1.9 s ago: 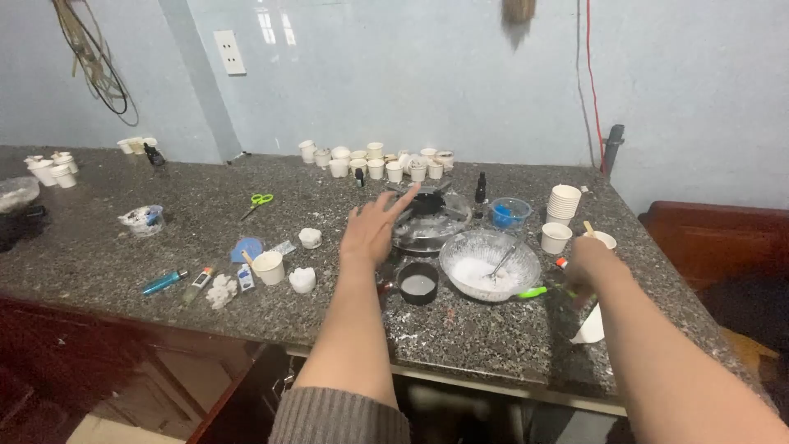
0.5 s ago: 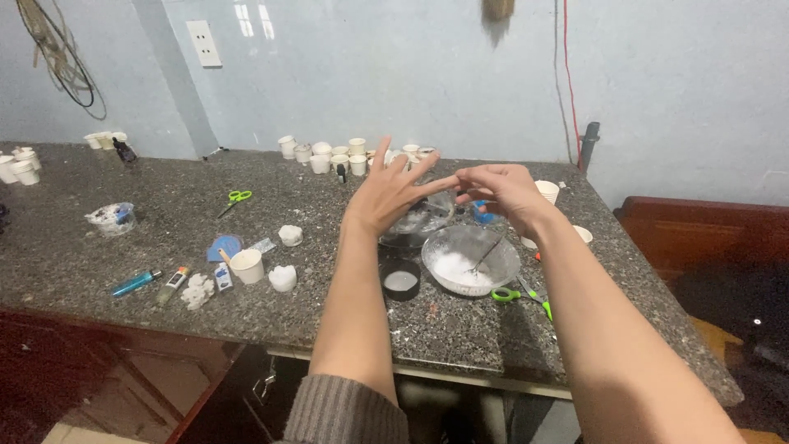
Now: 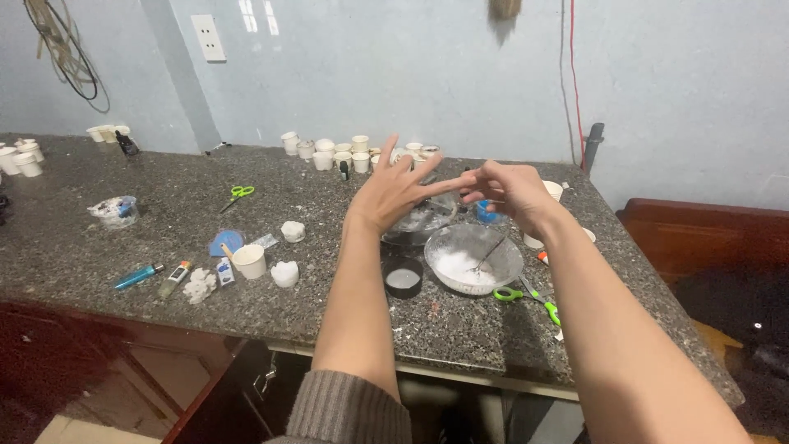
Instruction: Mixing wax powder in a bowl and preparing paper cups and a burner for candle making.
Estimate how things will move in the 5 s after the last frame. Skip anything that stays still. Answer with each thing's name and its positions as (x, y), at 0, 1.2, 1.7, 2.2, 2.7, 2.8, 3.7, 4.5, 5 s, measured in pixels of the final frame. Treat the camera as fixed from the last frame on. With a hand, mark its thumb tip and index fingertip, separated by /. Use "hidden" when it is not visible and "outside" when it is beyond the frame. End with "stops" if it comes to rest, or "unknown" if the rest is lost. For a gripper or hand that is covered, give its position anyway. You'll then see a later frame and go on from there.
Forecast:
left hand: (405, 186)/(467, 182) (410, 177)/(470, 184) (400, 218)/(411, 176) (385, 283)/(355, 266) (359, 302)/(345, 284) (361, 299)/(346, 283) (362, 295)/(359, 282) (370, 296)/(367, 285) (363, 284)/(365, 277)
right hand: (475, 177)/(463, 179) (476, 180)/(463, 180) (496, 188)/(488, 191) (525, 231)/(533, 235) (523, 236)/(533, 229) (522, 237)/(531, 230) (506, 233)/(512, 244) (498, 245)/(497, 254) (505, 249)/(503, 256)

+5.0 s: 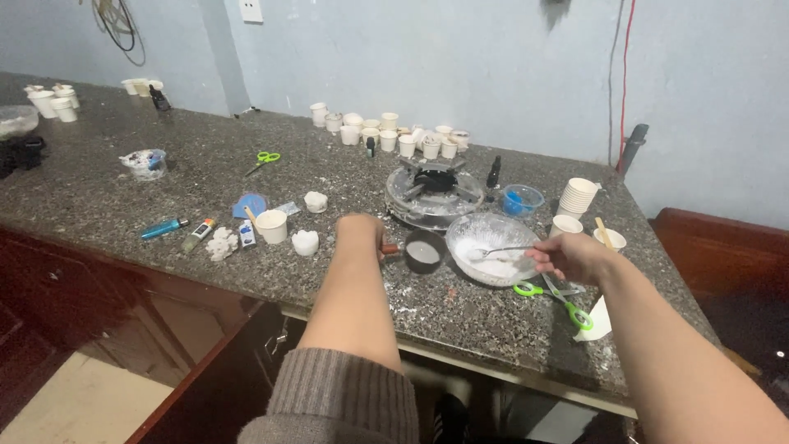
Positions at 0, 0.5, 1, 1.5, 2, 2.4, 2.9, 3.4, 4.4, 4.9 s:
small black saucepan with wooden handle: (423, 252) (444, 217) (463, 215) (465, 215) (455, 217) (452, 218) (453, 219) (456, 218) (479, 230) (468, 221)
metal spoon: (504, 249) (500, 214) (492, 218) (499, 200) (525, 251) (509, 264) (504, 265) (528, 248) (509, 228) (536, 226)
left hand: (380, 264)/(382, 257) (404, 235)/(401, 226) (423, 226)/(417, 217) (425, 225)/(419, 217) (418, 223)/(412, 215) (417, 226)/(409, 221) (419, 225)/(411, 218) (422, 224)/(415, 218) (442, 234)/(435, 225) (431, 219)/(423, 213)
right hand: (529, 245)/(526, 252) (534, 214)/(528, 223) (513, 210)/(511, 217) (527, 198)/(525, 205) (550, 248)/(546, 255) (530, 263)/(532, 272) (528, 268)/(529, 272) (555, 249)/(551, 256) (537, 228)/(531, 232) (577, 224)/(568, 231)

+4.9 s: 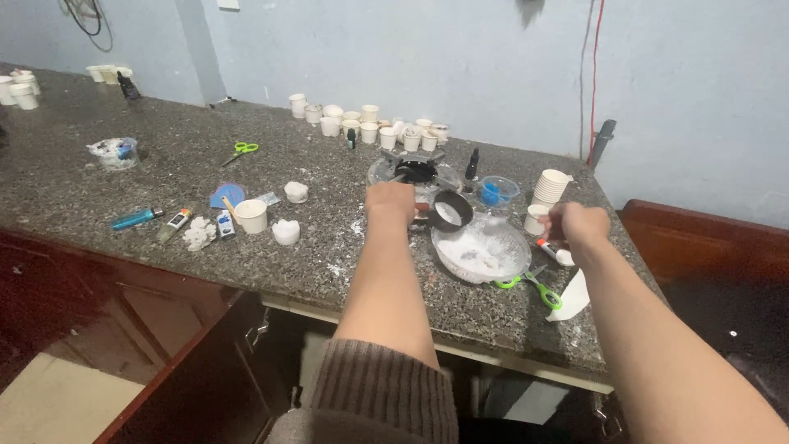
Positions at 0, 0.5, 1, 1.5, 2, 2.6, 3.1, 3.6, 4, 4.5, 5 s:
metal spoon: (514, 215) (479, 238) (486, 250) (514, 228) (495, 214) (495, 209) (523, 240) (517, 243) (509, 255) (494, 241) (482, 259)
right hand: (552, 213)/(544, 220) (499, 239)/(499, 246) (509, 253)/(508, 261) (549, 230)/(542, 238) (519, 216)/(521, 227) (518, 211)/(518, 221) (548, 236)/(546, 244) (541, 239)/(546, 247) (535, 245)/(541, 254) (519, 242)/(519, 247) (507, 261)/(504, 263)

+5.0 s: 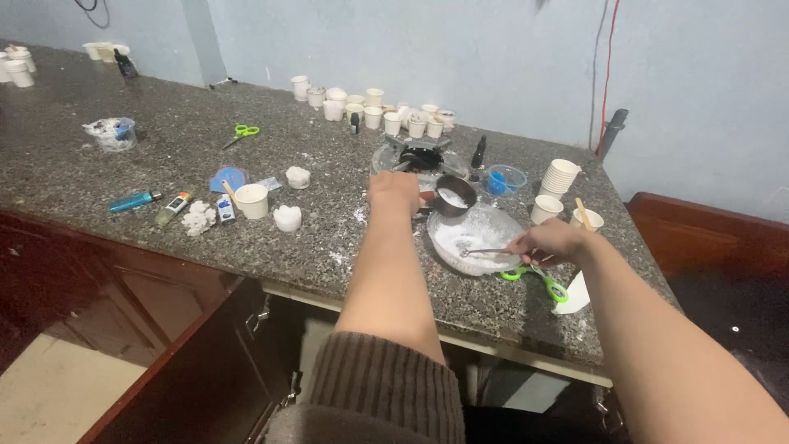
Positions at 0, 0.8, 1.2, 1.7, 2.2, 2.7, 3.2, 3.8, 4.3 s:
metal spoon: (487, 250) (498, 236) (503, 222) (518, 222) (506, 193) (513, 220) (487, 238) (502, 253) (523, 221)
right hand: (513, 253)/(510, 254) (520, 242)/(519, 247) (533, 230)/(532, 236) (552, 223)/(551, 228) (539, 196)/(539, 191) (548, 220)/(544, 221) (516, 238)/(517, 236) (521, 249)/(527, 256) (555, 222)/(547, 231)

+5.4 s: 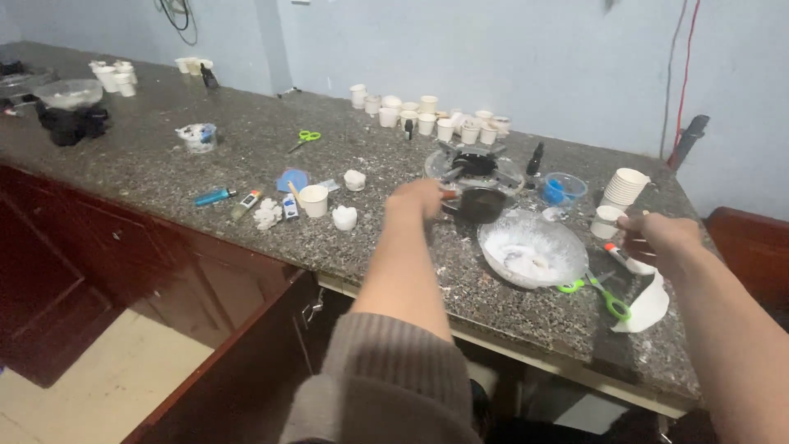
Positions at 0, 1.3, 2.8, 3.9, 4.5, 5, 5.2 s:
small black saucepan with wooden handle: (480, 205) (447, 236) stops
metal spoon: (588, 217) (549, 252) (543, 254) (557, 257) (522, 179) (459, 170) (457, 170)
clear bowl of white wax powder: (533, 249) (533, 249) (533, 249) (549, 254) (513, 176) (436, 160) (437, 157)
left hand: (432, 209)/(440, 211) (431, 155)/(487, 123) (461, 155)/(535, 157) (493, 230)/(493, 227) (453, 171)/(454, 161) (386, 178)/(382, 158) (394, 189)/(386, 164)
right hand: (618, 223)/(628, 226) (581, 251)/(579, 255) (574, 257)/(570, 260) (585, 261)/(590, 261) (556, 184)/(558, 181) (483, 168)/(484, 166) (483, 165)/(484, 163)

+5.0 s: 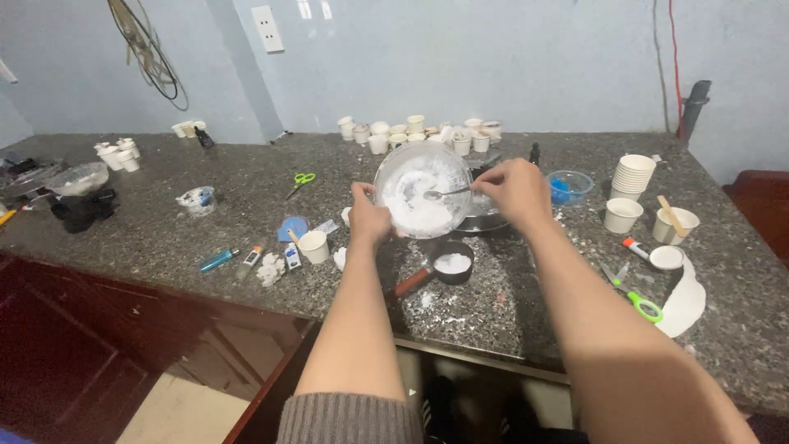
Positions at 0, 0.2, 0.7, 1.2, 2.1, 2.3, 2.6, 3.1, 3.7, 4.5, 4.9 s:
metal spoon: (451, 192) (450, 193) (455, 197) (455, 190) (454, 204) (459, 194) (468, 189) (468, 238) (472, 230) (461, 200) (455, 200)
clear bowl of white wax powder: (423, 190) (424, 187) (426, 180) (419, 173) (424, 184) (424, 186) (416, 185) (395, 178) (400, 176) (436, 174) (442, 173)
left hand: (380, 212)/(374, 191) (391, 221)/(379, 197) (401, 212)/(385, 193) (399, 207)/(379, 198) (404, 205)/(387, 196) (400, 201)/(381, 194) (395, 200)/(376, 192) (376, 198)/(356, 191) (378, 202)/(361, 188) (410, 199)/(391, 183) (411, 190)/(397, 184)
right hand: (476, 186)/(476, 184) (475, 184)/(476, 181) (475, 197)/(476, 194) (481, 190)/(478, 186) (479, 204)/(480, 206) (490, 196)/(488, 199) (497, 189)/(494, 192) (491, 231)/(492, 232) (498, 219)/(499, 221) (487, 199)/(487, 202) (479, 205)/(479, 207)

